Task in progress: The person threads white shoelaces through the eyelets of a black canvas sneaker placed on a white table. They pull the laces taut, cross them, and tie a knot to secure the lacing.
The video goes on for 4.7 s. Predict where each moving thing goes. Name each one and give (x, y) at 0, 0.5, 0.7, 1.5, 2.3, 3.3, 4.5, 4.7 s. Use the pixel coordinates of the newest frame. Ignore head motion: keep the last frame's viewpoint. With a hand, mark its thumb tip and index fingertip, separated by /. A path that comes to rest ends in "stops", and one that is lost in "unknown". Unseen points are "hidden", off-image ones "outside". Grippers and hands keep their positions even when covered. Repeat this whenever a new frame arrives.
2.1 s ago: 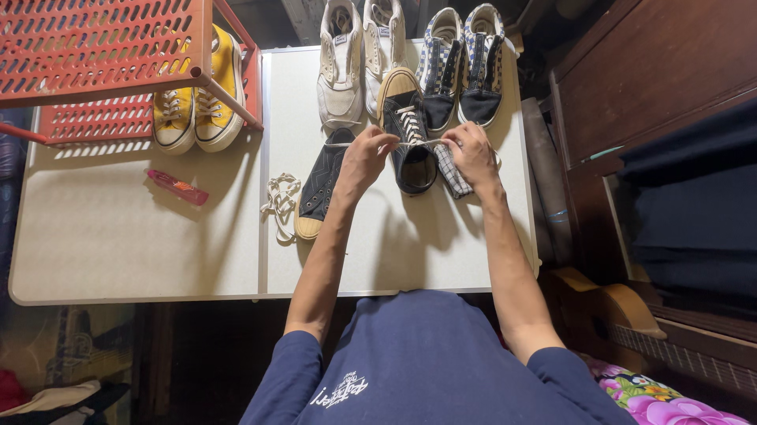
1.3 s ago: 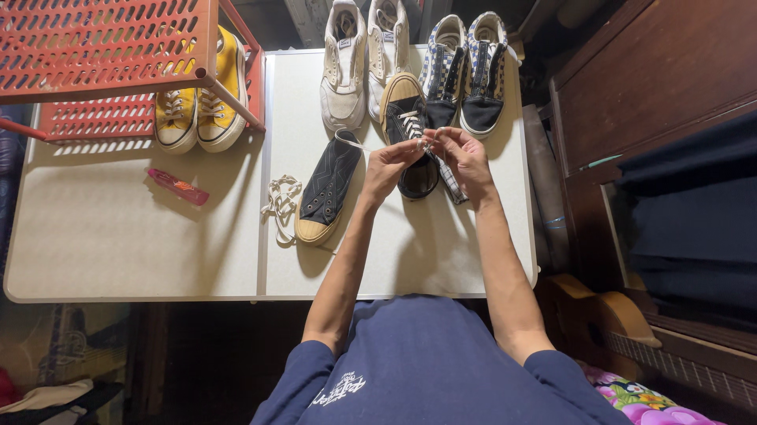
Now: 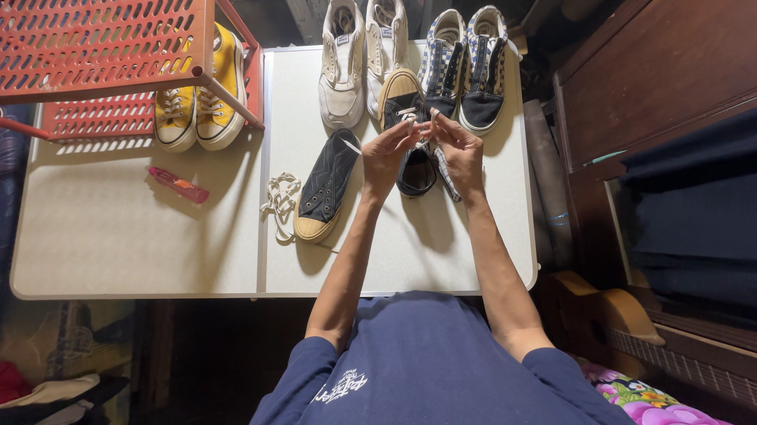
left hand: (414, 139)/(412, 120) (416, 140)/(411, 116) (420, 144)/(413, 118) (426, 152)/(413, 119) (419, 141)/(409, 143) (413, 144)/(407, 146) (418, 137)/(409, 139) (415, 135)/(410, 136)
right hand: (434, 130)/(433, 109) (433, 132)/(434, 105) (433, 129)/(436, 115) (426, 134)/(420, 131) (429, 145)/(432, 138) (436, 153)/(424, 151) (418, 146)/(423, 148) (429, 136)/(420, 139)

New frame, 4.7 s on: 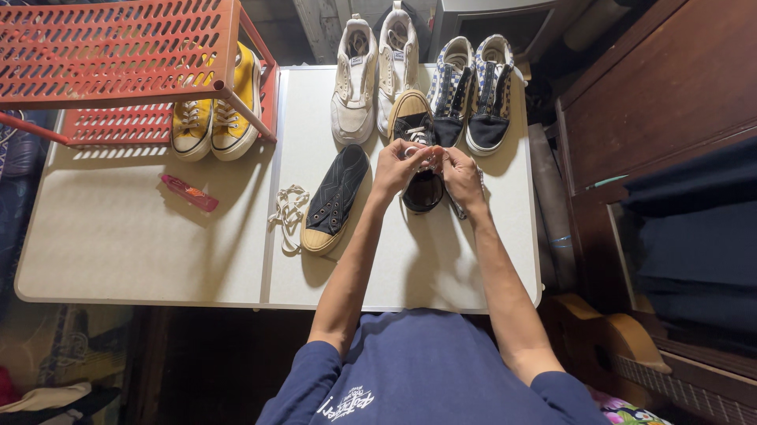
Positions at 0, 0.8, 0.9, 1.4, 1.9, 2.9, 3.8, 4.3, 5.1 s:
left hand: (426, 148)/(422, 149) (391, 151)/(384, 158) (390, 151)/(383, 158) (409, 161)/(401, 145) (422, 169)/(418, 162) (417, 175)/(408, 159) (421, 181)/(411, 151) (421, 182)/(409, 153) (396, 169)/(388, 146)
right hand: (441, 150)/(432, 152) (486, 153)/(471, 160) (486, 155)/(473, 161) (460, 167)/(458, 161) (427, 190)/(425, 184) (432, 188)/(433, 182) (435, 175)/(441, 152) (429, 185)/(437, 155) (421, 170)/(429, 142)

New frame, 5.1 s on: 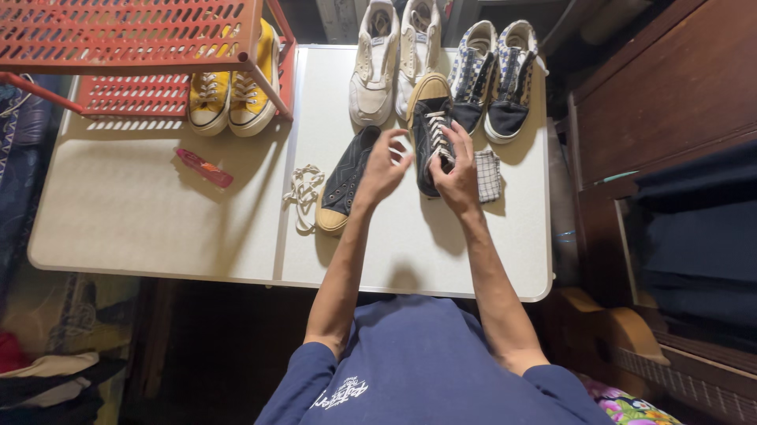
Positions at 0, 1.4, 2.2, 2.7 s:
black canvas sneaker with white laces: (433, 133) (397, 126) (278, 97) (280, 112)
white threaded shoelace: (439, 137) (405, 131) (286, 98) (283, 104)
left hand: (411, 156)/(403, 132) (392, 153)/(381, 128) (270, 126)/(270, 110) (268, 125)/(270, 112)
right hand: (436, 158)/(445, 129) (424, 161)/(429, 138) (305, 131)/(306, 108) (311, 140)/(319, 123)

